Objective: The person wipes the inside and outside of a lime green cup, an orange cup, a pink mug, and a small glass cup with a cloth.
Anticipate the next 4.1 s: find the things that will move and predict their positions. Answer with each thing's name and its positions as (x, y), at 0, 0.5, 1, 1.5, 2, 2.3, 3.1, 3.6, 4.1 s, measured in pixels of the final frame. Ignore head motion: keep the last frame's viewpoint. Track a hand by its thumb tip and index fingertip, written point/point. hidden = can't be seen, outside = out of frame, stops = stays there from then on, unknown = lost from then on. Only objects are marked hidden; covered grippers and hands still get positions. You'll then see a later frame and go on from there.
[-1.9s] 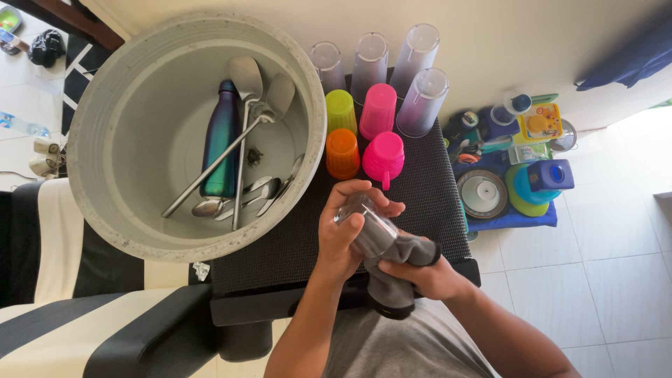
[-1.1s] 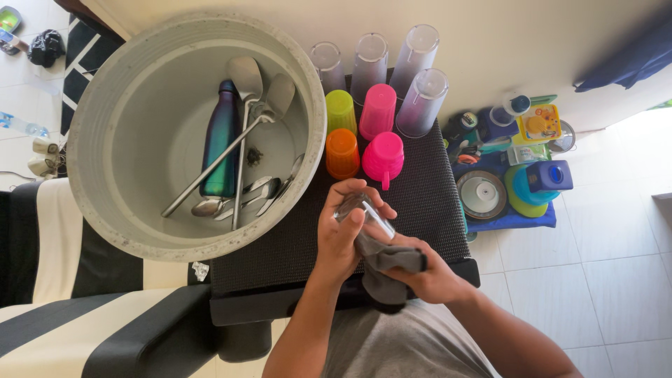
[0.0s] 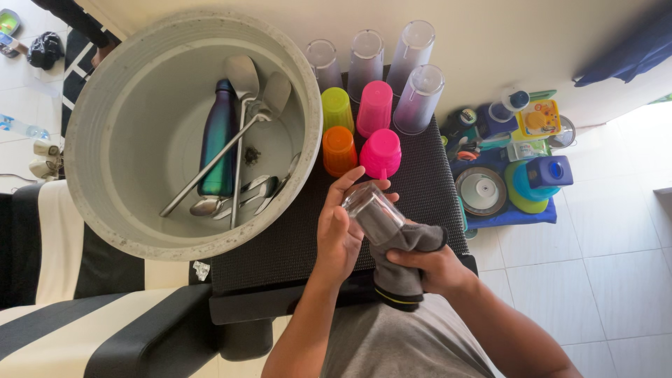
small clear glass cup: (374, 214) (366, 220) (362, 216) (369, 228) (371, 215) (375, 223) (370, 203) (378, 209) (368, 201)
gray cloth: (404, 262) (385, 266) (378, 263) (390, 276) (403, 249) (419, 214) (394, 241) (412, 213) (386, 238)
left hand: (335, 209)/(362, 171) (345, 210)/(362, 180) (349, 202)/(356, 181) (350, 214)/(369, 187) (366, 211)/(367, 184) (388, 241)/(374, 197) (372, 218)/(356, 184) (370, 222)/(365, 182) (363, 212)/(356, 179)
right hand: (393, 255)/(380, 224) (378, 268)/(363, 240) (380, 268)/(356, 222) (375, 277)/(362, 248) (391, 251)/(381, 220) (419, 223)/(413, 197) (386, 245)/(390, 214) (415, 197)/(403, 187) (381, 244)/(384, 214)

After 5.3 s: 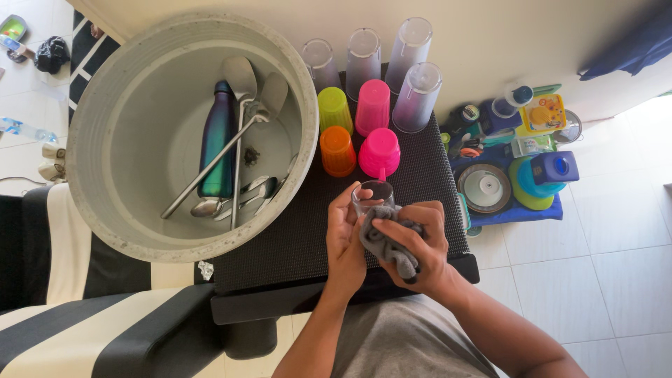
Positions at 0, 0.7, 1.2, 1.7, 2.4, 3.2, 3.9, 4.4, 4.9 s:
small clear glass cup: (373, 204) (376, 208) (378, 207) (379, 205) (378, 202) (381, 204) (388, 212) (382, 207) (395, 224)
gray cloth: (391, 243) (412, 214) (408, 236) (411, 214) (396, 238) (409, 243) (419, 221) (408, 245) (433, 229)
left hand: (366, 216)/(359, 187) (360, 213)/(368, 184) (359, 210)/(369, 184) (361, 209)/(359, 182) (373, 217)/(362, 183) (382, 223)/(363, 188) (374, 224)/(368, 193) (383, 228)/(369, 190) (386, 244)/(383, 202)
right hand: (376, 249)/(381, 221) (404, 212)/(404, 192) (388, 239)/(399, 208) (410, 200)/(399, 185) (379, 246)/(386, 222) (389, 241)/(402, 217) (423, 211)/(411, 191) (387, 243)/(400, 223) (435, 227)/(417, 202)

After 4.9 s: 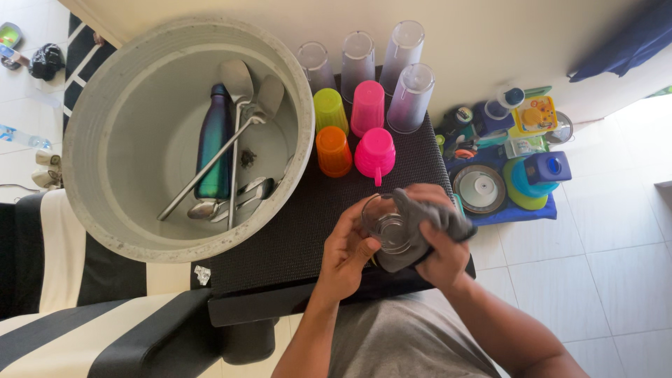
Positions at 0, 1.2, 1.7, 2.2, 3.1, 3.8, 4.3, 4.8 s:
small clear glass cup: (387, 223) (385, 219) (371, 217) (359, 216) (350, 222) (332, 229) (336, 235) (340, 252)
gray cloth: (425, 227) (428, 216) (425, 226) (414, 245) (404, 245) (391, 253) (372, 272) (375, 250)
left hand: (379, 243)/(376, 201) (386, 238)/(369, 184) (369, 236)/(362, 193) (355, 234)/(349, 188) (348, 242)/(340, 193) (346, 251)/(313, 212) (352, 255)/(330, 216) (356, 271)/(338, 231)
right hand: (427, 225)/(409, 201) (428, 207)/(419, 186) (411, 222)/(407, 201) (408, 247)/(397, 223) (392, 250)/(386, 224) (388, 256)/(377, 231) (363, 278)/(353, 253) (371, 252)/(360, 229)

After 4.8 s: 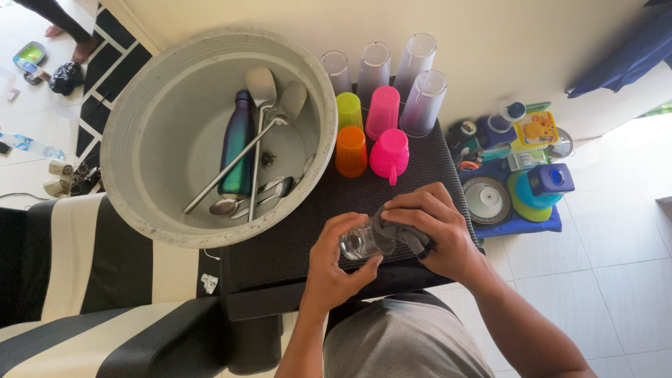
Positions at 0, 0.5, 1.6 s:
small clear glass cup: (363, 239) (354, 232) (408, 212)
gray cloth: (401, 234) (401, 275) (446, 250)
left hand: (379, 258)/(363, 218) (368, 253)/(349, 212) (421, 228)/(396, 190)
right hand: (396, 237)/(387, 212) (392, 276)/(383, 255) (442, 258)/(435, 218)

